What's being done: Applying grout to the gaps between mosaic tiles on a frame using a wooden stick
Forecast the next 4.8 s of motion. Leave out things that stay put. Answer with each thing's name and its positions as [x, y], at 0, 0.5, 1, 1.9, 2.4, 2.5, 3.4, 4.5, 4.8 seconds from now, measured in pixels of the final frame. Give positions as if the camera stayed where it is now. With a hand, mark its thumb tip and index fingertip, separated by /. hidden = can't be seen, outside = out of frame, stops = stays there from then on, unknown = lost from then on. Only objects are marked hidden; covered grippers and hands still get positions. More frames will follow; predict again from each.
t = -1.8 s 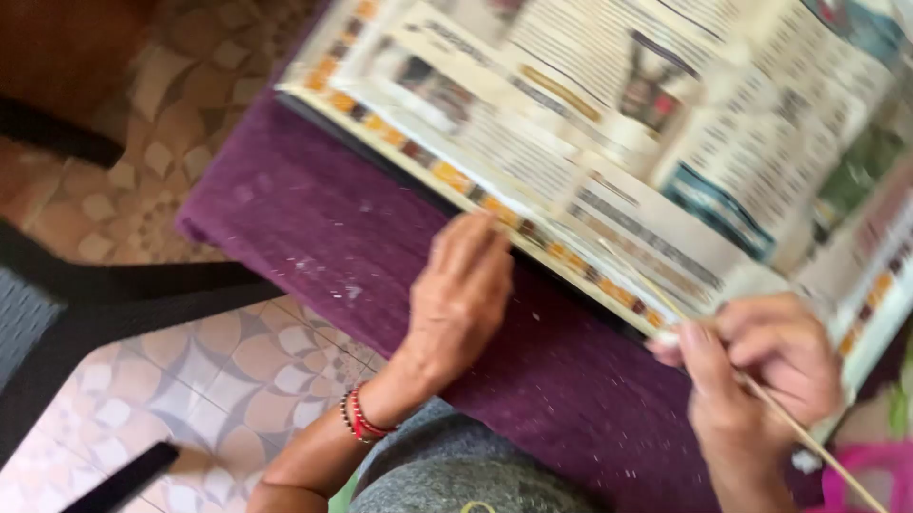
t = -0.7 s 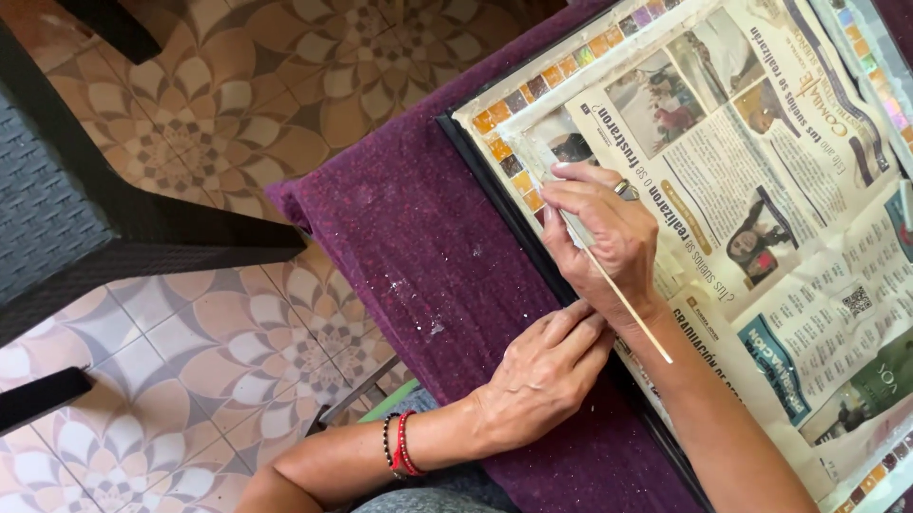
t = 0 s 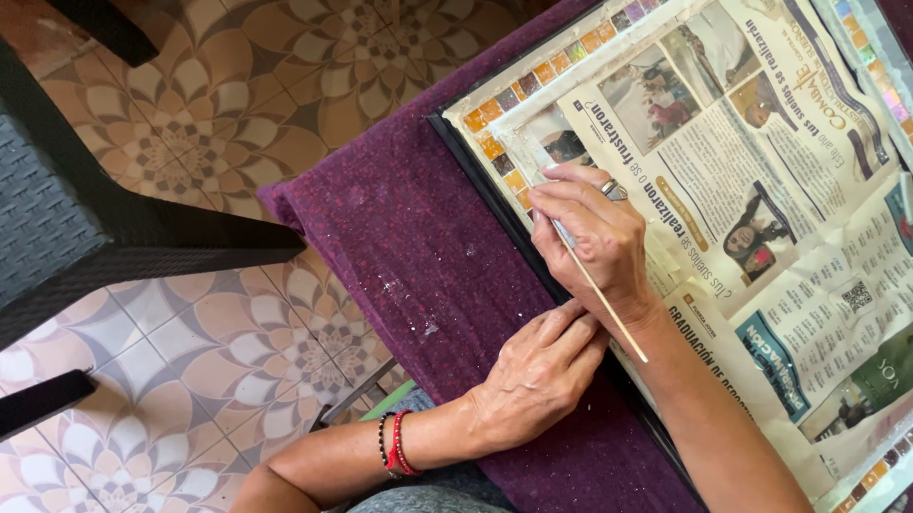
thin wooden stick: [588, 279] [598, 291] [628, 316] [608, 295] [557, 228] [552, 223] [610, 270] [713, 357] [726, 329]
left hand: [593, 346]/[607, 327] [596, 345]/[612, 327] [596, 347]/[606, 334] [480, 227]/[491, 210] [470, 220]/[478, 221] [472, 220]/[478, 225] [506, 225]/[502, 215] [704, 395]/[715, 370] [723, 392]/[707, 354]
right hand: [538, 198]/[528, 199] [546, 209]/[536, 210] [567, 236]/[560, 237] [558, 231]/[558, 240] [517, 208]/[522, 200] [520, 204]/[527, 200] [603, 250]/[590, 226] outside outside

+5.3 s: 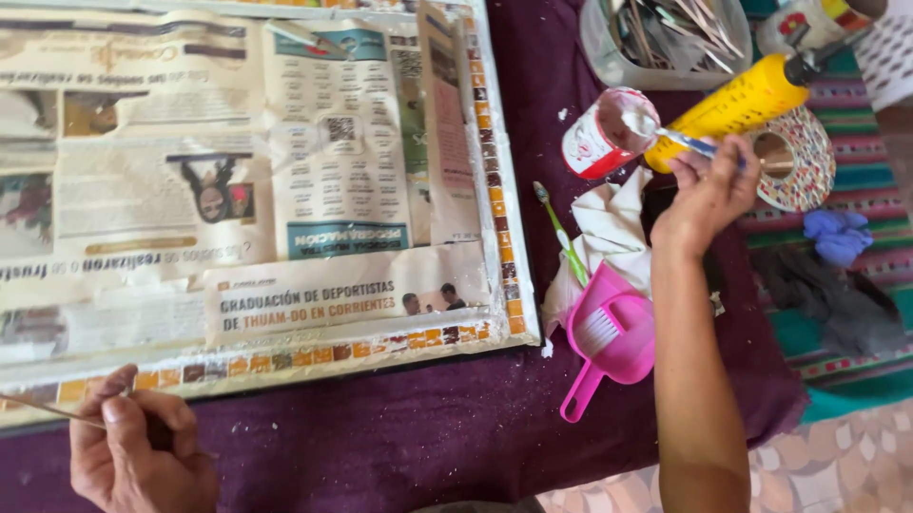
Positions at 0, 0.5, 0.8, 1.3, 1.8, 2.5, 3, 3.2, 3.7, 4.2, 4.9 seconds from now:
thin wooden stick: [43, 408] outside outside outside outside outside outside outside outside outside outside
blue-handled spoon: [682, 140] [313, 185] outside outside outside outside outside outside outside outside outside
left hand: [112, 395]/[129, 380] outside outside outside outside outside outside outside outside outside outside
right hand: [727, 146]/[733, 139] [385, 154]/[385, 147] outside outside outside outside outside outside outside outside outside

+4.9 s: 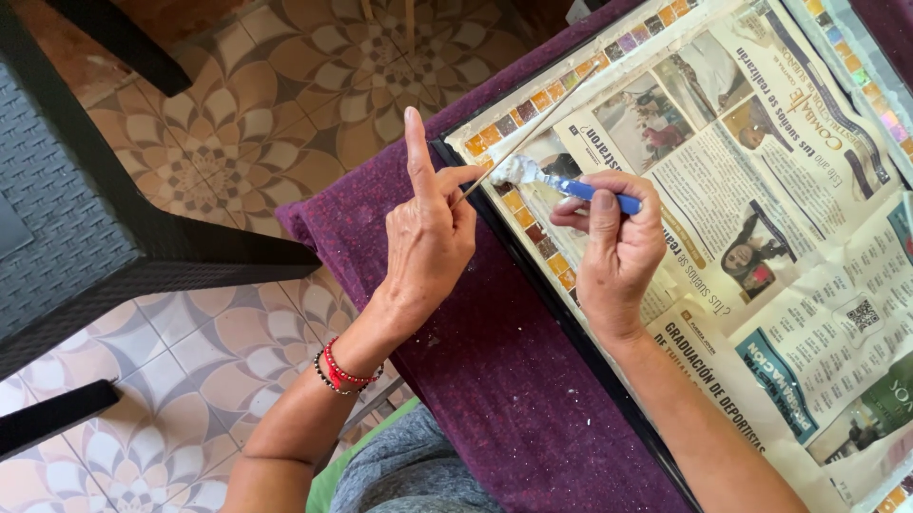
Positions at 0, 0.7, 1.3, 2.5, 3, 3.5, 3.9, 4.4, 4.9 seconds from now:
thin wooden stick: [536, 124] [514, 124] [529, 123] [533, 165] hidden hidden hidden outside outside
blue-handled spoon: [569, 187] [593, 184] [562, 189] [654, 212] [910, 453] outside outside stops
left hand: [453, 206]/[408, 119] [449, 202]/[396, 116] [452, 208]/[405, 123] [469, 208]/[444, 108] [466, 187]/[478, 135] [486, 302]/[539, 211] outside [633, 461]/[650, 433] [636, 377]/[665, 368]
right hand: [604, 193]/[591, 182] [653, 185]/[636, 181] [597, 198]/[583, 187] [724, 220]/[710, 211] unknown

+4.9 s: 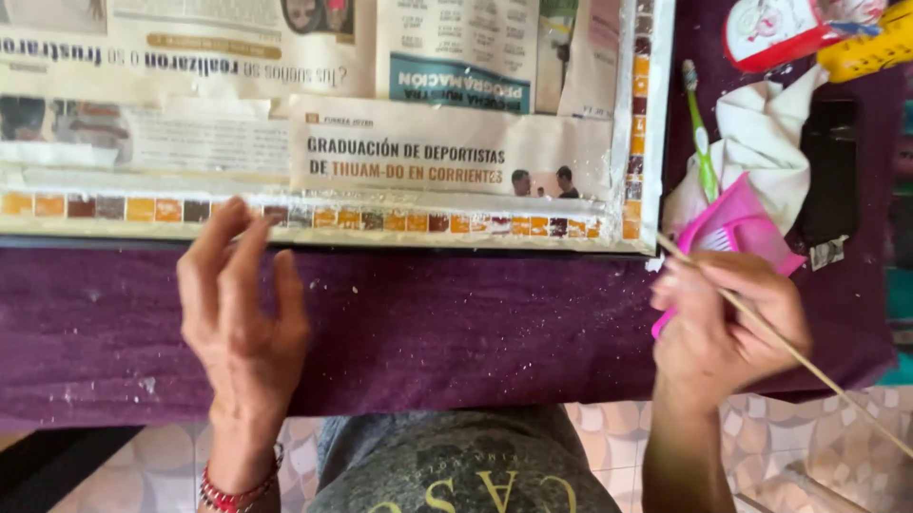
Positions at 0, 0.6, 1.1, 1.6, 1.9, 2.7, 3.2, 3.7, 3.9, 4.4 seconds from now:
thin wooden stick: [792, 351] [276, 315] [166, 273] [221, 281] [275, 278] [428, 296] [502, 304] [568, 311] [590, 316] [656, 332]
left hand: [273, 244]/[260, 217] [258, 289]/[201, 254] [232, 298]/[199, 255] [232, 300]/[211, 257] [247, 315]/[216, 256] [251, 299]/[222, 253] [257, 298]/[222, 253] [258, 296]/[224, 251] [259, 297]/[228, 251] [267, 299]/[235, 252]
right hand: [678, 259]/[697, 266] [178, 264]/[180, 269] [63, 238]/[58, 243] [128, 236]/[127, 243] [196, 234]/[201, 243] [354, 241]/[356, 249] [423, 248]/[429, 255] [491, 252]/[499, 261] [516, 254]/[524, 262] [580, 263]/[590, 268]

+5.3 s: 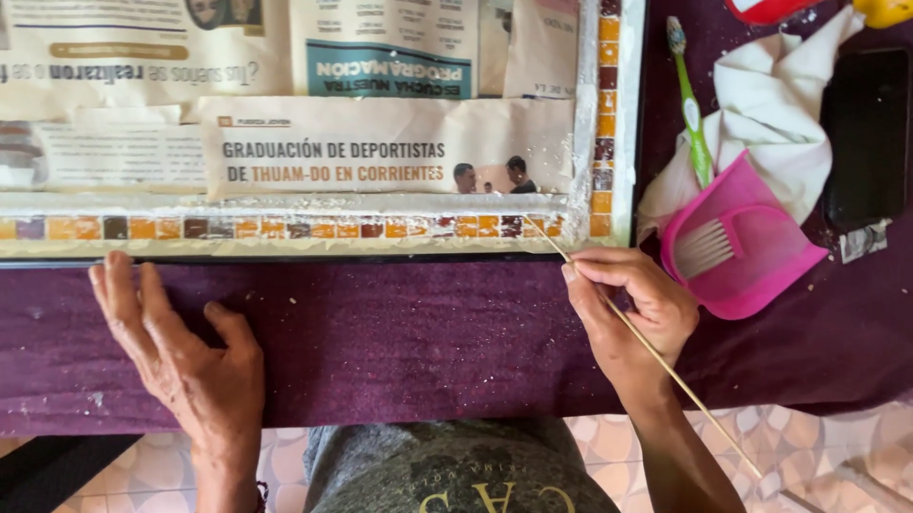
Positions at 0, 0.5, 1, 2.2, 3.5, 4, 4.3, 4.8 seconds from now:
thin wooden stick: [645, 345] [657, 372] [641, 352] [656, 372] [671, 376] [657, 374] [683, 364] [701, 374]
left hand: [197, 312]/[148, 267] [200, 316]/[154, 267] [200, 315]/[154, 269] [201, 318]/[152, 267] [201, 318]/[154, 267] [202, 317]/[156, 265] [187, 360]/[159, 318] [538, 205]/[590, 227]
right hand: [568, 265]/[577, 274] [584, 284]/[592, 288] [576, 273]/[582, 278] [588, 284]/[597, 289] [610, 282]/[620, 298] [603, 289]/[614, 303] [633, 281]/[647, 295] [645, 271]/[655, 286]

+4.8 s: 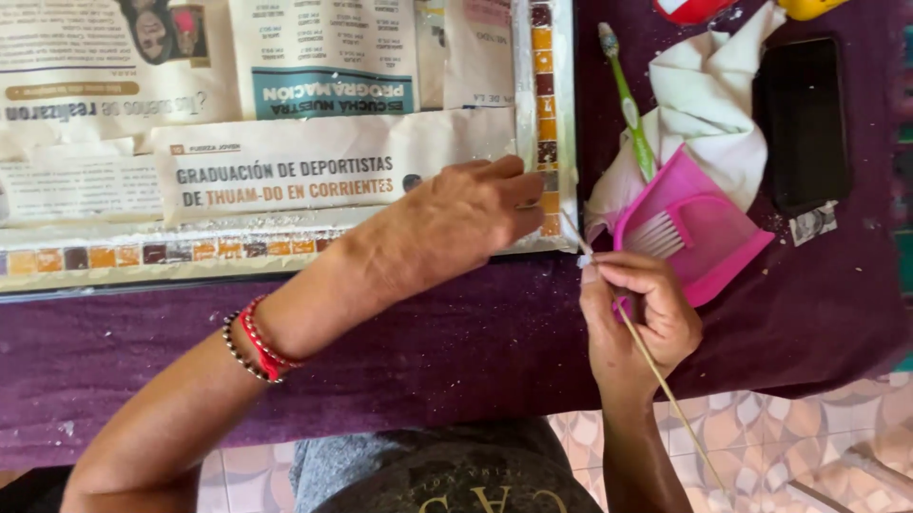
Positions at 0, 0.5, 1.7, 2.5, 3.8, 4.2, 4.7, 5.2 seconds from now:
thin wooden stick: [646, 356] [675, 326] [627, 347] [627, 345] [695, 351] [524, 342] [525, 327] [535, 327]
left hand: [486, 205]/[536, 222] [530, 210]/[527, 213] [525, 195]/[533, 184] [524, 197]/[533, 187] [527, 189]/[536, 185] [518, 191]/[529, 188] stops
right hand: [589, 261]/[599, 275] [577, 267]/[602, 278] [540, 256]/[555, 278] [553, 254]/[564, 278] [654, 287]/[649, 262] [499, 300]/[524, 293] [499, 283]/[532, 281] [499, 283]/[534, 281]

